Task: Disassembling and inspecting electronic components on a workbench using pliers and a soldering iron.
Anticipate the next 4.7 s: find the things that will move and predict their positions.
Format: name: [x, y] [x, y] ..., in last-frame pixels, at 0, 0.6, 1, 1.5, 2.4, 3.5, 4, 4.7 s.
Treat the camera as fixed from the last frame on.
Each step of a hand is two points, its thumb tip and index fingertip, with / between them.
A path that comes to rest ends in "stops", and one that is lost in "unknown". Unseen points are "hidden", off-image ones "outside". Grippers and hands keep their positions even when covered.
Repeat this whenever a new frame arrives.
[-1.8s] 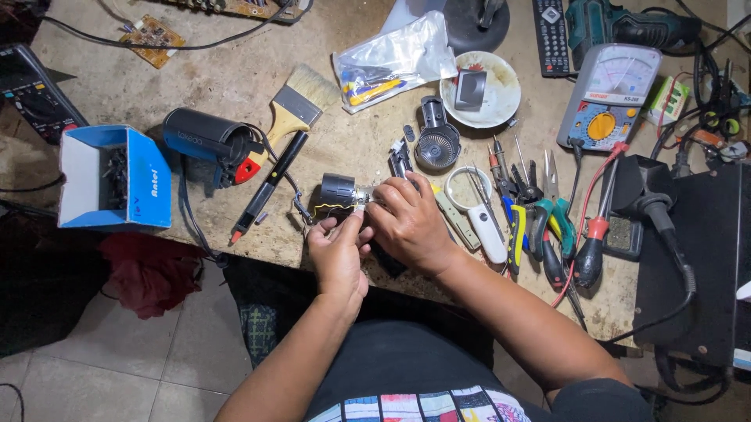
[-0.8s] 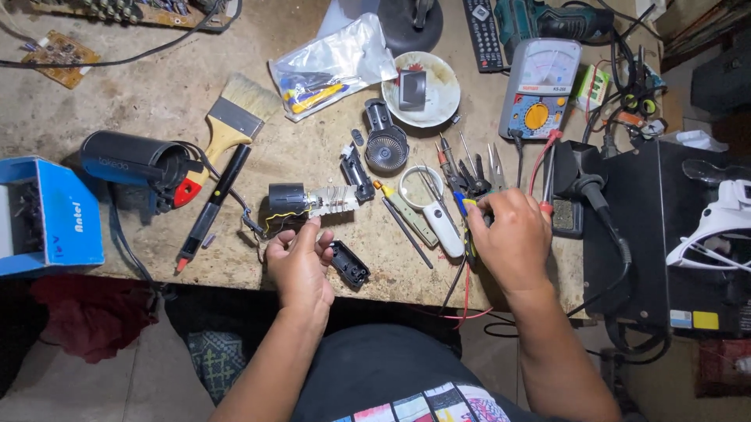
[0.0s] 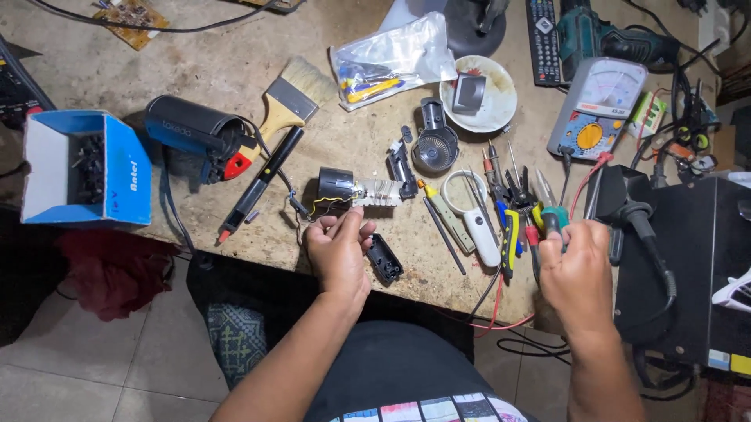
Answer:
green-handled needle-nose pliers: [549, 215] [399, 227] [394, 233] [389, 237] [389, 239] [386, 241] [375, 238] [430, 249]
right hand: [551, 240]/[565, 244] [402, 244]/[441, 250] [397, 247]/[431, 252] [400, 242]/[429, 259] [407, 242]/[435, 261] [411, 230]/[431, 263] [397, 218]/[419, 246] [457, 249]/[470, 286]

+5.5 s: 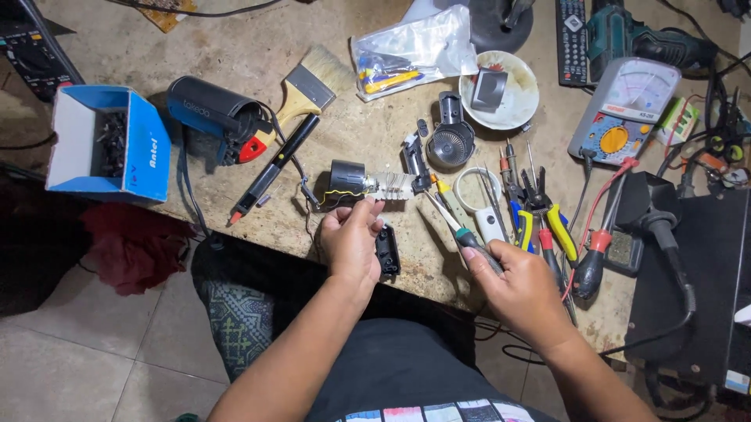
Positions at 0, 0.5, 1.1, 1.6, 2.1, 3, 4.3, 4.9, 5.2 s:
hair dryer heating element with black fan housing: [367, 183] [368, 183] [362, 185] [362, 187] [364, 189] [361, 184] [355, 166] stops
green-handled needle-nose pliers: [464, 236] [457, 219] [350, 238] [443, 253] [475, 252] [475, 252] hidden hidden [441, 235]
left hand: [374, 199]/[350, 211] [373, 199]/[351, 213] [370, 203]/[350, 212] [364, 207]/[347, 216] [368, 208]/[346, 218] [365, 201]/[342, 211] [370, 185]/[335, 181] [368, 177]/[313, 160] [370, 186]/[318, 166]
right hand: [471, 258]/[486, 281] [456, 248]/[483, 259] [402, 259]/[427, 261] [455, 260]/[479, 274] [377, 264]/[395, 236] [386, 215]/[385, 188] [383, 189]/[379, 166] [383, 189]/[379, 159] [435, 240]/[451, 230]

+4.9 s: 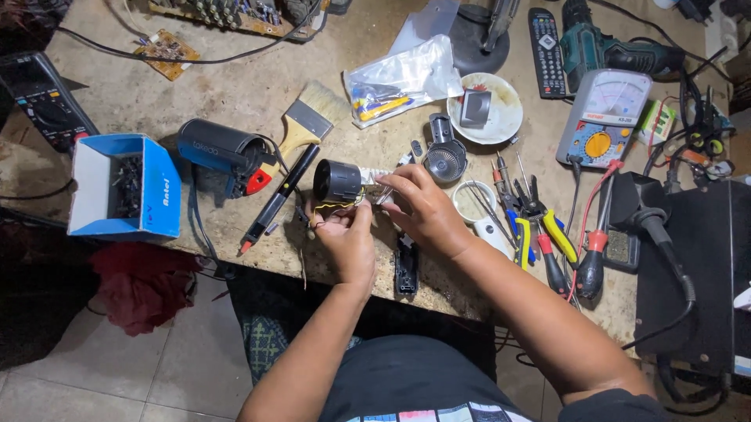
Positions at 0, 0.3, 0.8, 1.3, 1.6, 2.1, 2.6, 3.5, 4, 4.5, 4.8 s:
green-handled needle-nose pliers: hidden [445, 244] [451, 249] [364, 247] [365, 236] [368, 234] [371, 234] [369, 245] [364, 251] [352, 249] [351, 247]
left hand: [370, 196]/[317, 185] [372, 204]/[322, 190] [369, 203]/[321, 193] [361, 201]/[316, 207] [362, 200]/[315, 204] [361, 201]/[332, 192] [364, 202]/[326, 186] [363, 201]/[329, 189] [371, 209]/[323, 196] stops
right hand: [386, 206]/[380, 178] [440, 251]/[454, 239] [460, 266]/[474, 265] [400, 242]/[403, 279] [399, 235]/[401, 269] [397, 238]/[395, 273] [399, 240]/[397, 273] [397, 250]/[383, 280] [386, 250]/[393, 281] [377, 243]/[378, 279] [379, 244]/[384, 279]

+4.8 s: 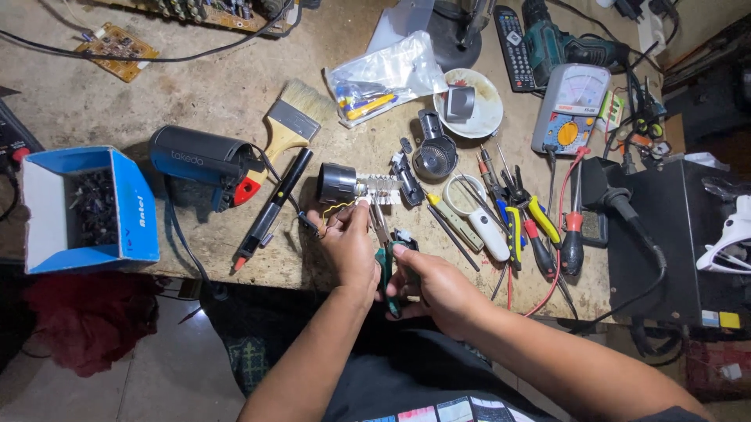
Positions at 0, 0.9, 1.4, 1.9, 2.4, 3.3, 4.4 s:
hair dryer heating element with black fan housing: [357, 186] [366, 189] [368, 178] [370, 178] [365, 178] [369, 178] [371, 178]
green-handled needle-nose pliers: [387, 253] [462, 241] [476, 213] [466, 203] [428, 186] [406, 203] [399, 195]
left hand: [368, 209]/[322, 204] [366, 242]/[350, 233] [363, 197]/[369, 173] [362, 187]/[365, 181] [363, 188]/[362, 183] [359, 193]/[360, 190] [364, 191]/[363, 191]
right hand: [391, 246]/[401, 281] [469, 249]/[474, 278] [484, 221]/[481, 249] [466, 224]/[497, 226] [448, 198]/[455, 213] [420, 212]/[426, 221] [404, 218]/[410, 208]

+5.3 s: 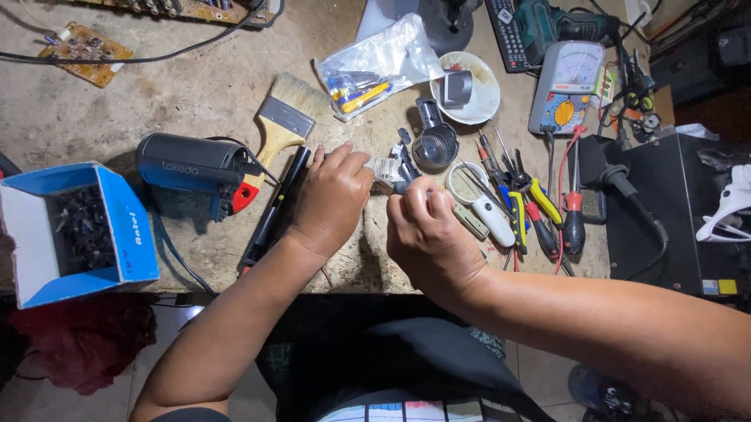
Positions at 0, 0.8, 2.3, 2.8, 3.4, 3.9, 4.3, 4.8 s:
green-handled needle-nose pliers: [400, 189] [434, 216] [430, 181] [428, 181] [431, 184] [518, 217] [538, 238] [553, 226]
left hand: [366, 183]/[367, 181] [367, 184]/[369, 163] [364, 173]/[363, 178] [364, 176]/[365, 176] [365, 177]/[366, 179] [368, 177]/[367, 172] [361, 172]/[368, 173] [364, 165]/[373, 169]
right hand: [411, 217]/[413, 208] [428, 227]/[449, 239] [441, 198]/[435, 197] [438, 199]/[432, 197] [436, 204]/[436, 201] [507, 235]/[529, 240] [526, 255]/[541, 260] [540, 239]/[558, 249]

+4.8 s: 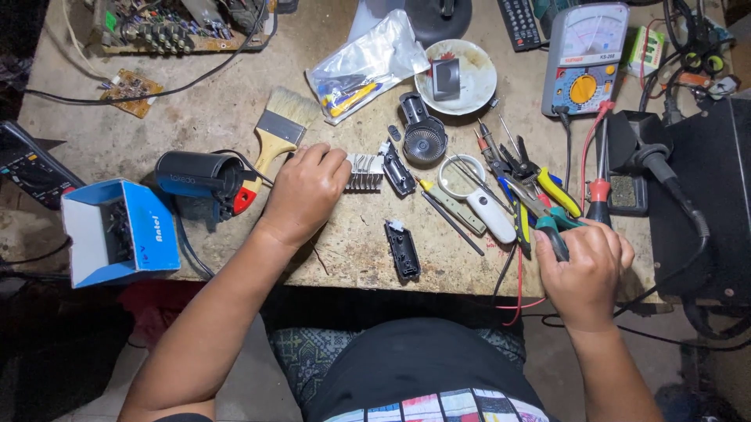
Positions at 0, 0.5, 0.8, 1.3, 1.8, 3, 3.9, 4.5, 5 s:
hair dryer heating element with black fan housing: [352, 172] [350, 176] [339, 182] [333, 186] [335, 187] [331, 202] [336, 208] [337, 210] [328, 220]
green-handled needle-nose pliers: [549, 220] [555, 208] [559, 203] [549, 201] stops
left hand: [333, 167]/[340, 170] [349, 180]/[343, 164] [338, 208]/[329, 174] [334, 212]/[326, 180] [319, 212]/[317, 170] [315, 190]/[326, 178] [325, 196]/[327, 192] [331, 195]/[332, 192] [327, 201]/[329, 182]
right hand: [539, 235]/[561, 246] [543, 222]/[563, 232] [541, 219]/[564, 225] [544, 213]/[560, 225] [375, 211]/[369, 171] [349, 163]/[348, 167] [350, 175]/[351, 181] [355, 181]/[355, 182] [351, 205]/[350, 198]

